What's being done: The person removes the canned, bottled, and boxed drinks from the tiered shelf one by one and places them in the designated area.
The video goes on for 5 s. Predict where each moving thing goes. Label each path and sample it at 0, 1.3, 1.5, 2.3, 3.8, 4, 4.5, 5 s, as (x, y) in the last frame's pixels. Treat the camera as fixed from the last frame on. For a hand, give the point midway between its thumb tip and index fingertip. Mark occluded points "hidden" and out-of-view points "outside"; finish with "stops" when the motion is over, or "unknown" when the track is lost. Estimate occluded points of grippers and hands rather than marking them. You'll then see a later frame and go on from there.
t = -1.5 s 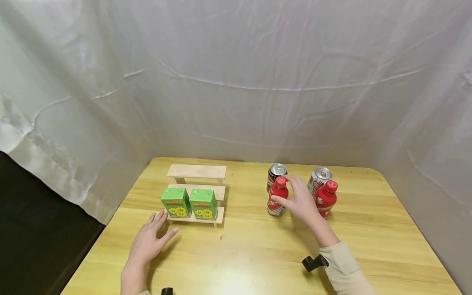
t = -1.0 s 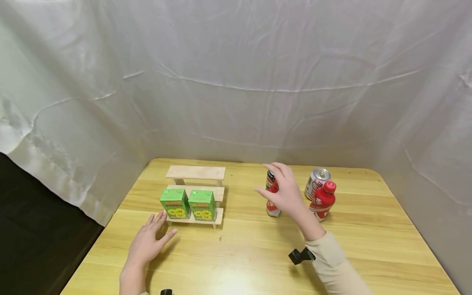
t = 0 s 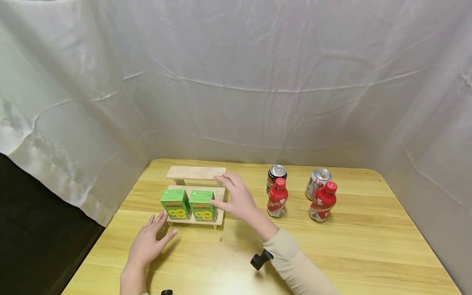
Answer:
green drink carton: (203, 206) (203, 206) (203, 206) (211, 207) (269, 213) (282, 214) (311, 218) (332, 227)
right hand: (213, 189) (198, 198) (198, 199) (206, 200) (265, 207) (277, 207) (309, 211) (333, 220)

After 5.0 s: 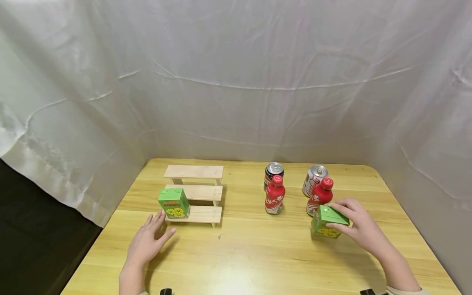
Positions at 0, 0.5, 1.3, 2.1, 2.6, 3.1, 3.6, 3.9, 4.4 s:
right hand: (329, 216) (332, 220) (330, 221) (318, 209) (286, 205) (247, 206) (214, 199) (199, 197) (182, 194)

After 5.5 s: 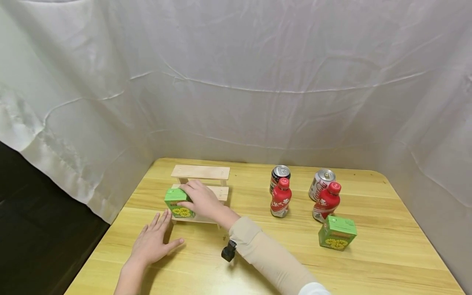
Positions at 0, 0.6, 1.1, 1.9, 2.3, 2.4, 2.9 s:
green drink carton: (180, 203) (189, 204) (207, 203) (238, 209) (255, 216) (257, 217) hidden
right hand: (180, 195) (189, 196) (207, 196) (239, 202) (257, 211) (259, 212) unknown

